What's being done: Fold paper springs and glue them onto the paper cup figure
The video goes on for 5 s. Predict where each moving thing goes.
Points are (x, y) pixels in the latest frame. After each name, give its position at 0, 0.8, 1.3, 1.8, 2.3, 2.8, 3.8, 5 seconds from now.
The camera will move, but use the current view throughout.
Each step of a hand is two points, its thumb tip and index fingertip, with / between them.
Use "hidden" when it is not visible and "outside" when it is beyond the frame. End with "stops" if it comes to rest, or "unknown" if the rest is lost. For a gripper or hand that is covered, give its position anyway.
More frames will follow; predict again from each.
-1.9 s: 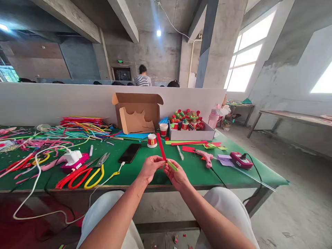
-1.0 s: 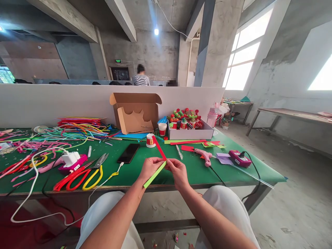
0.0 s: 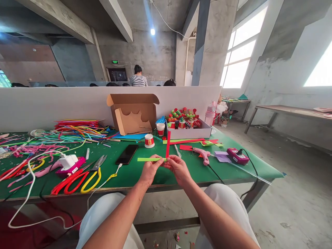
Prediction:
left hand: (165, 158)/(162, 161) (164, 157)/(163, 162) (167, 159)/(166, 159) (167, 158)/(166, 159) (156, 152)/(155, 152) (162, 160)/(162, 161) (164, 164)/(170, 164) (165, 158)/(163, 160)
right hand: (167, 158)/(168, 158) (166, 159)/(166, 158) (165, 160)/(167, 160) (165, 161)/(165, 159) (168, 156)/(170, 157) (161, 163)/(161, 163) (167, 161)/(166, 161) (166, 161)/(169, 159)

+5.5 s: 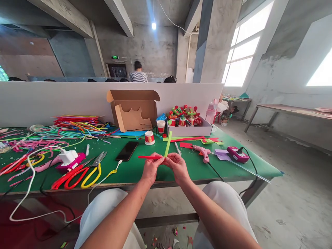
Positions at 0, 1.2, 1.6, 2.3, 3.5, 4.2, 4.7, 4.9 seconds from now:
red and green paper strips folded into a spring: (165, 156) (162, 155) (165, 159) (166, 165) (163, 157) (165, 158) (168, 156) (165, 156)
left hand: (164, 156)/(162, 159) (163, 154)/(162, 154) (169, 161)/(166, 162) (170, 165)/(168, 167) (165, 156)/(162, 158) (167, 159)/(165, 159) (170, 159)/(167, 156) (167, 157)/(165, 157)
right hand: (166, 157)/(168, 156) (167, 156)/(167, 156) (166, 159)/(166, 159) (175, 150)/(177, 156) (166, 158)/(166, 158) (165, 157)/(164, 158) (168, 155)/(167, 155) (165, 157)/(164, 156)

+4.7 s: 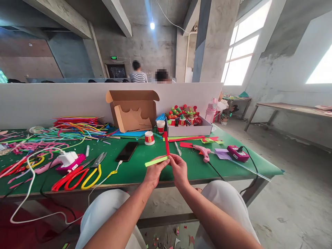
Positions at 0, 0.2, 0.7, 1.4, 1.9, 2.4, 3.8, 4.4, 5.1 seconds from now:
red and green paper strips folded into a spring: (168, 156) (165, 156) (165, 156) (166, 156) (166, 156) (178, 148) (165, 160) (169, 159) (175, 153)
left hand: (170, 159)/(167, 156) (167, 157)/(165, 157) (168, 156)/(165, 158) (168, 157)/(166, 157) (168, 157)/(166, 157) (160, 153)/(159, 156) (168, 159)/(169, 159) (166, 160)/(170, 156) (163, 159)/(169, 155)
right hand: (168, 155)/(167, 155) (165, 157)/(164, 155) (164, 158)/(164, 156) (165, 157)/(166, 157) (166, 157)/(166, 156) (178, 147)/(179, 148) (167, 156)/(168, 157) (171, 153)/(168, 157) (174, 150)/(176, 149)

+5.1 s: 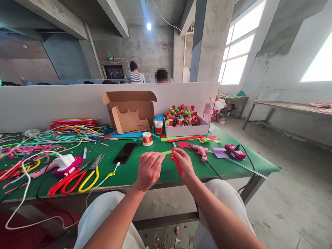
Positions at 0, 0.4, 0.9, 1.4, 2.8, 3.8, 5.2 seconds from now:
red and green paper strips folded into a spring: (172, 153) (170, 153) (168, 153) (161, 159) (171, 153) (161, 159) (164, 159)
left hand: (160, 160)/(166, 155) (160, 158)/(164, 158) (158, 154)/(159, 155) (161, 156)/(161, 160) (146, 152)/(150, 145) (162, 157)/(162, 160) (165, 158)/(161, 162)
right hand: (171, 151)/(174, 150) (171, 152)/(174, 151) (168, 154)/(170, 151) (161, 160)/(163, 158) (171, 152)/(173, 150) (161, 161)/(163, 159) (163, 158)/(164, 159)

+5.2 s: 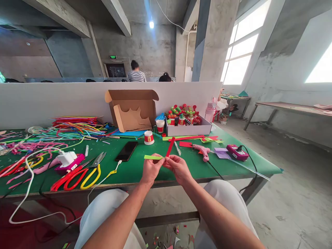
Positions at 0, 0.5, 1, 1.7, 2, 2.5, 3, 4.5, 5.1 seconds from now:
red and green paper strips folded into a spring: (166, 158) (166, 157) (164, 157) (164, 158) (166, 163) (167, 161) (171, 152) (166, 156) (167, 157)
left hand: (167, 157)/(163, 161) (165, 157)/(163, 158) (162, 157)/(163, 158) (162, 158)/(163, 160) (161, 160)/(167, 161) (162, 160)/(170, 157) (162, 159)/(164, 155) (166, 157)/(163, 157) (165, 156)/(164, 158)
right hand: (165, 157)/(166, 158) (166, 158)/(166, 157) (162, 160)/(165, 160) (163, 160)/(163, 161) (165, 160)/(164, 160) (167, 158)/(167, 157) (172, 151)/(173, 149) (166, 157)/(167, 156) (166, 156)/(167, 157)

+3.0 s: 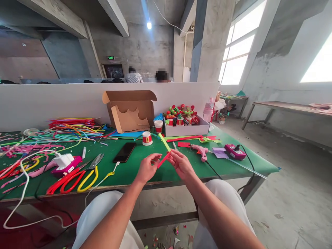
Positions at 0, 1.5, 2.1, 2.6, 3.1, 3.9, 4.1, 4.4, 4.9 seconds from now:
red and green paper strips folded into a spring: (169, 152) (164, 157) (164, 157) (164, 157) (164, 157) (164, 156) (167, 156) (166, 156) (161, 159)
left hand: (159, 159)/(162, 156) (163, 158)/(161, 158) (162, 157)/(161, 159) (162, 157)/(162, 159) (163, 157)/(162, 159) (164, 157)/(163, 159) (160, 154)/(159, 157) (156, 153)/(155, 152) (159, 160)/(160, 162)
right hand: (170, 152)/(171, 149) (163, 158)/(165, 157) (163, 157)/(165, 157) (163, 158)/(165, 158) (163, 158)/(165, 157) (163, 158)/(163, 157) (166, 155)/(167, 154) (165, 156)/(166, 155) (161, 160)/(163, 158)

